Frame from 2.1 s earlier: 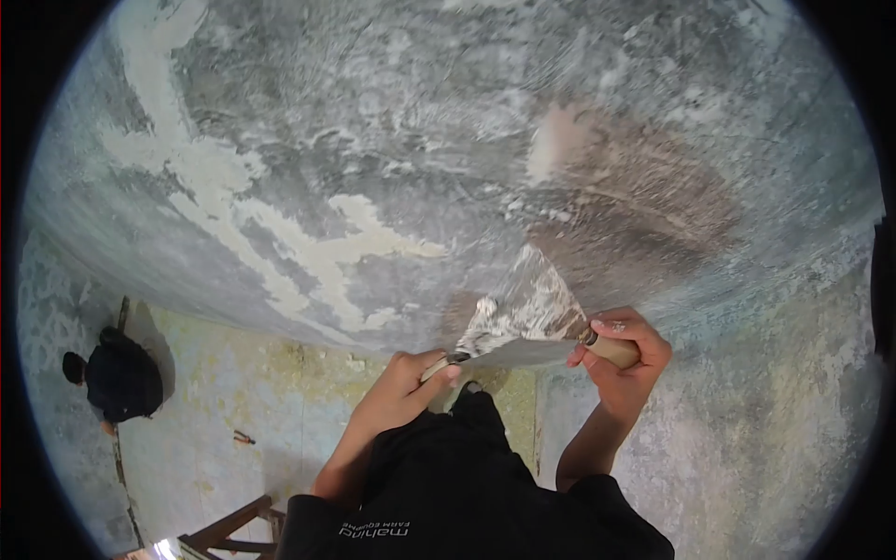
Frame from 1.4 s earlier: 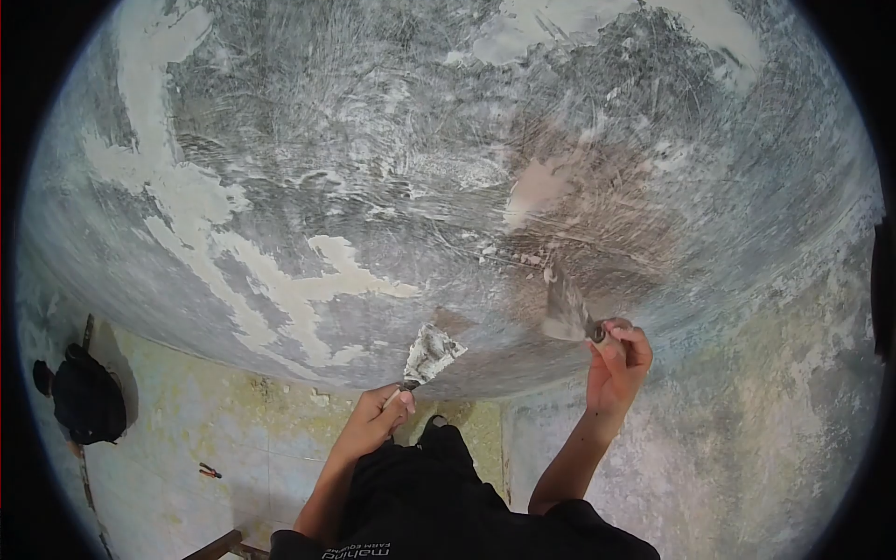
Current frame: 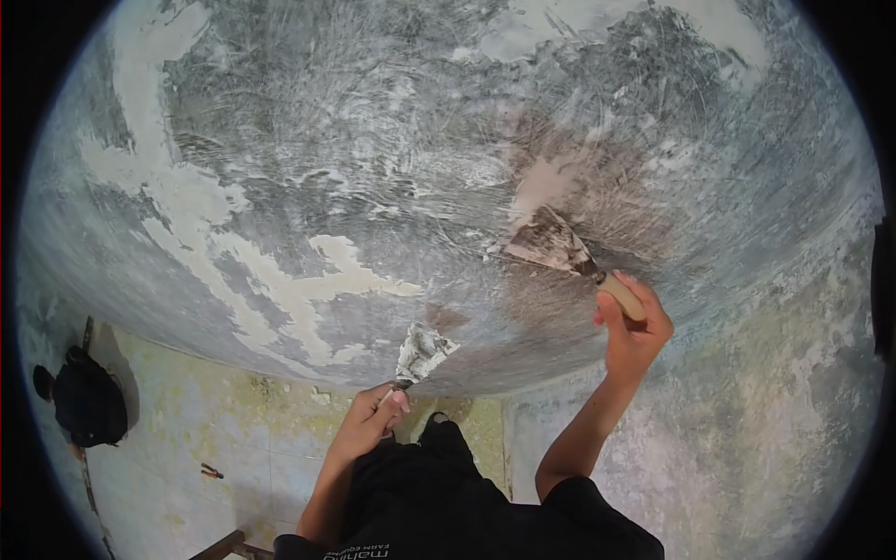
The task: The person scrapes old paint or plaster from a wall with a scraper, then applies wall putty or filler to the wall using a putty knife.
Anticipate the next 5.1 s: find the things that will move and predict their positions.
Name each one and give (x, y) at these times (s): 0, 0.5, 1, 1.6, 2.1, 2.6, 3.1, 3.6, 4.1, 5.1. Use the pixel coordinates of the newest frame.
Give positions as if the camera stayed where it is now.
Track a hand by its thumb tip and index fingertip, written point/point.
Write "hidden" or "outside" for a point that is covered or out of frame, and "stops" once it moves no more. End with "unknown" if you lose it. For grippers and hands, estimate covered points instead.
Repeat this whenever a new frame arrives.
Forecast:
wide putty knife with wooden handle: (575, 260) (586, 274) (572, 260) (571, 254) (611, 259) (637, 283) (490, 323) (515, 298) (494, 310) (489, 348)
smaller putty-caked scraper: (410, 370) (394, 367) (396, 365) (386, 369) (396, 367) (383, 364) (374, 357) (388, 360) (393, 365) (383, 370)
left hand: (398, 393)/(404, 413) (385, 390)/(391, 411) (386, 386)/(392, 408) (377, 389)/(384, 411) (384, 387)/(390, 407) (375, 383)/(381, 405) (367, 376)/(372, 397) (379, 378)/(381, 400) (383, 382)/(384, 403) (374, 389)/(375, 409)
right hand: (604, 296)/(620, 278) (604, 305)/(618, 287) (604, 294)/(620, 280) (604, 290)/(618, 273) (637, 292)/(652, 277) (655, 310)/(663, 293) (509, 356)/(494, 376) (528, 329)/(529, 349) (504, 334)/(504, 356) (516, 385)/(498, 413)

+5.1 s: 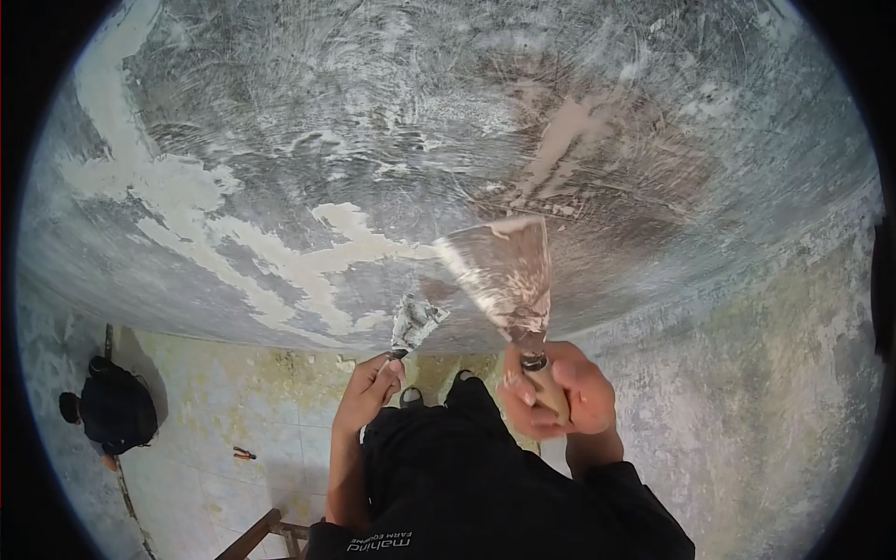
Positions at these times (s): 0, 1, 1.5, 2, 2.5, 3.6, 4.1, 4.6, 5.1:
wide putty knife with wooden handle: (521, 319) (623, 212) (652, 220) (608, 203) (604, 198) (667, 224) (685, 248) (652, 286) (537, 356)
smaller putty-caked scraper: (405, 340) (423, 337) (420, 342) (428, 341) (428, 342) (435, 337) (434, 338) (422, 334) (438, 324)
left hand: (396, 361)/(399, 382) (411, 357)/(411, 379) (410, 362)/(412, 384) (415, 362)/(418, 383) (416, 362)/(418, 384) (423, 358)/(422, 380) (423, 358)/(424, 381) (416, 353)/(421, 374) (432, 347)/(442, 369)
right hand: (554, 362)/(533, 392) (640, 242)/(657, 219) (668, 242)/(680, 227) (634, 235)/(645, 230) (639, 227)/(639, 226) (674, 250)/(690, 241) (693, 271)/(705, 278) (643, 313)/(654, 307) (536, 382)/(539, 371)

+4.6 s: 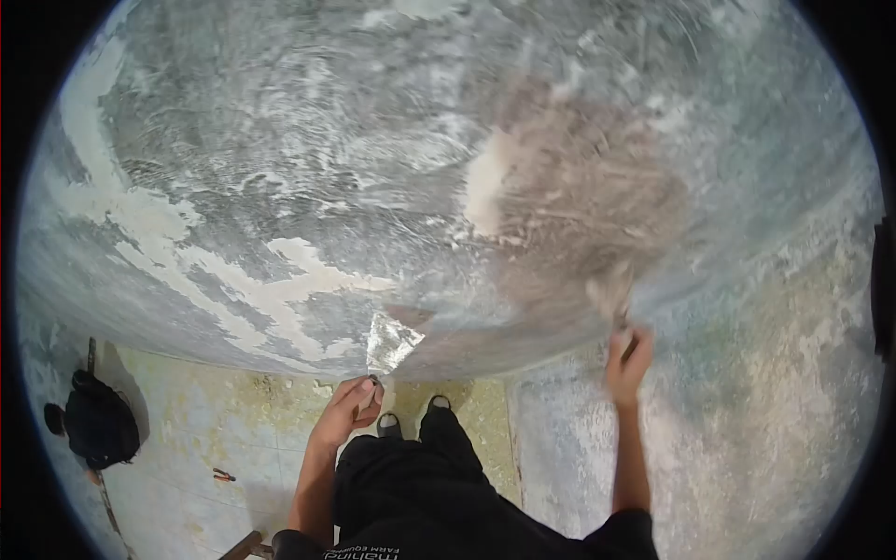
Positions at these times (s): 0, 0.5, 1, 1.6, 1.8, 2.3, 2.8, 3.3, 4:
wide putty knife with wooden handle: (617, 311) (494, 385) (497, 367) (477, 395) (470, 392) (487, 366) (472, 380) (538, 334) (545, 272)
smaller putty-caked scraper: (381, 363) (392, 354) (406, 364) (403, 367) (372, 334) (400, 359) (407, 390) (379, 365) (377, 362)
left hand: (374, 381)/(381, 402) (385, 376)/(397, 397) (399, 386)/(407, 411) (389, 382)/(393, 414) (366, 359)/(382, 388) (390, 378)/(399, 402) (398, 402)/(398, 411) (371, 382)/(379, 396) (368, 379)/(376, 393)
right hand: (609, 338)/(620, 331) (492, 412)/(495, 400) (507, 394)/(493, 392) (495, 416)/(491, 404) (495, 411)/(494, 397) (508, 389)/(498, 388) (503, 394)/(494, 393) (554, 355)/(564, 334) (576, 291)/(579, 269)

